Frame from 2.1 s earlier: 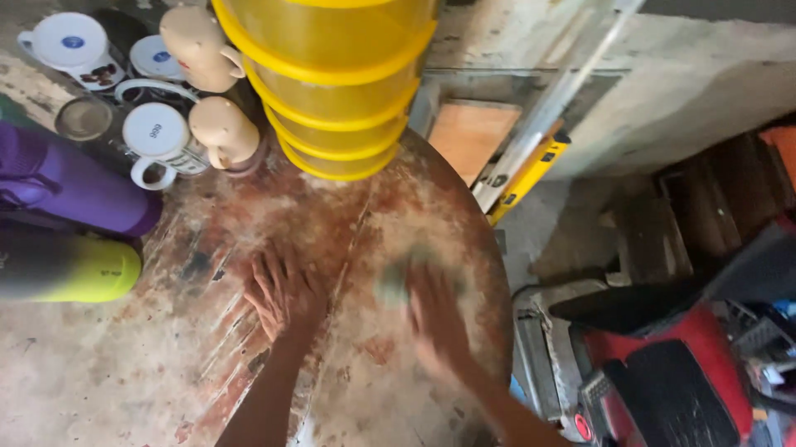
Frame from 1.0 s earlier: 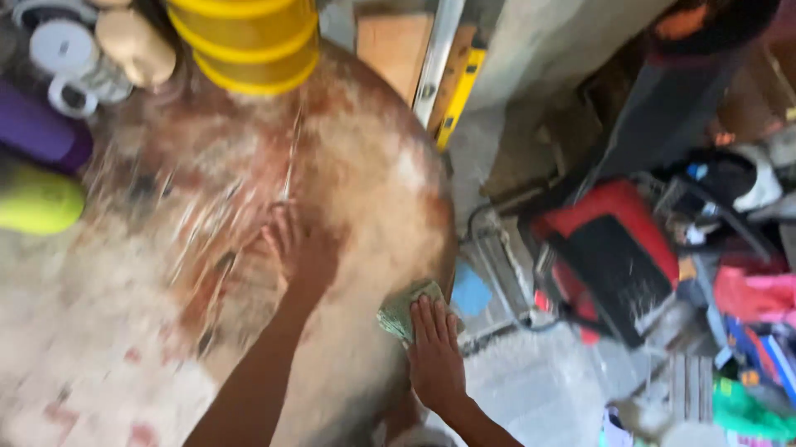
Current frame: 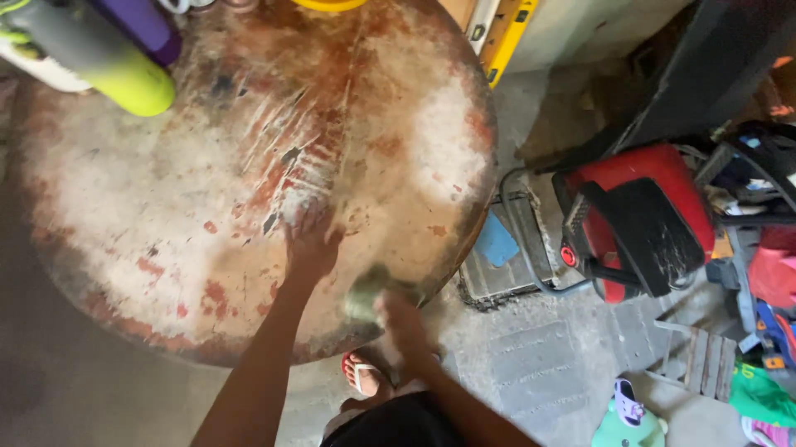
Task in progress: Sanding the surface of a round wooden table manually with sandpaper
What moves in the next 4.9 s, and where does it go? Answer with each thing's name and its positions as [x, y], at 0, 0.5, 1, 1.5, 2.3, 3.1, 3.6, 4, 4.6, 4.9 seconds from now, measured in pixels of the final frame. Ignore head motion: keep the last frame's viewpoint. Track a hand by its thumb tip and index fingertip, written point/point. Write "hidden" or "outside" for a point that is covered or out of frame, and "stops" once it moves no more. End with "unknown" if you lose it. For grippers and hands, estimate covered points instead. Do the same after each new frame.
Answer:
folded green sandpaper sheet: [377, 298] [450, 227] [479, 212] [474, 191] [393, 167] [388, 200] [350, 127] [350, 291] [315, 175] [316, 159]
left hand: [345, 228]/[335, 206] [456, 243]/[442, 232] [406, 221]/[400, 204] [472, 219]/[459, 190] [371, 180]/[372, 166] [331, 210]/[311, 182] [335, 209]/[311, 181] [307, 247]/[284, 218] [289, 249]/[269, 217] [287, 247]/[268, 217]
right hand: [384, 325]/[380, 288] [484, 231]/[475, 225] [564, 186]/[542, 182] [537, 133]/[486, 148] [412, 189]/[414, 154] [371, 224]/[384, 181] [338, 148]/[345, 116] [336, 314]/[348, 272] [308, 197]/[310, 159] [300, 182]/[307, 146]

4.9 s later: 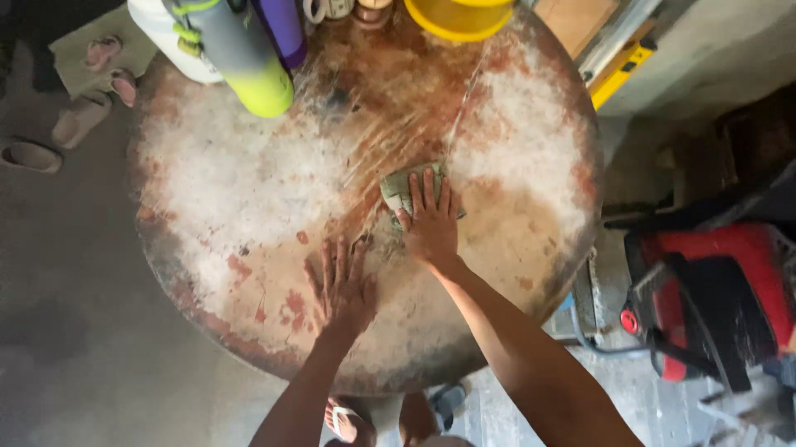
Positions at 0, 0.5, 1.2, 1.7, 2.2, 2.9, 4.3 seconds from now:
folded green sandpaper sheet: [417, 192] [389, 336] [400, 209] [386, 249] [359, 335] [392, 186] [358, 170]
left hand: [373, 277]/[361, 243] [361, 280]/[353, 250] [346, 285]/[335, 248] [344, 285]/[335, 249] [334, 293]/[330, 255] [330, 283]/[329, 252] [296, 247]/[290, 210]
right hand: [397, 213]/[411, 177] [370, 356]/[389, 320] [383, 229]/[396, 193] [365, 274]/[384, 240] [334, 353]/[355, 317] [371, 197]/[395, 169] [336, 185]/[357, 155]

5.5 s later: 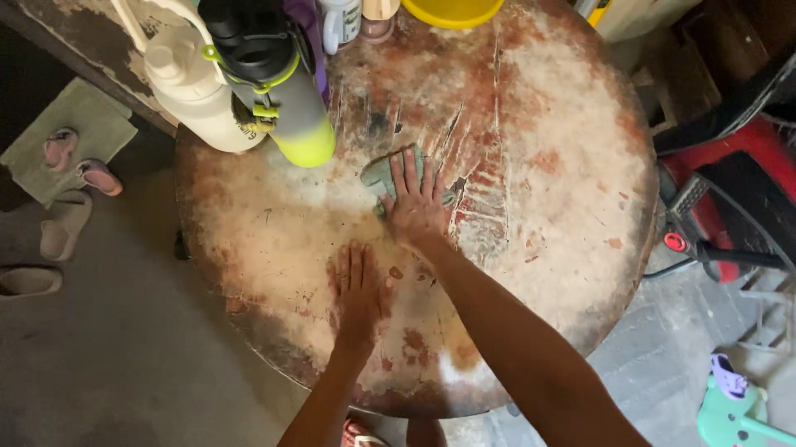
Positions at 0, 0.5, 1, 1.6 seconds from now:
folded green sandpaper sheet: [399, 179] [405, 372] [378, 271] [358, 270]
left hand: [389, 280]/[366, 249] [365, 291]/[351, 260] [335, 282]/[323, 250] [328, 285]/[307, 251]
right hand: [381, 201]/[394, 161] [395, 403]/[400, 359] [363, 296]/[366, 253] [343, 295]/[352, 259]

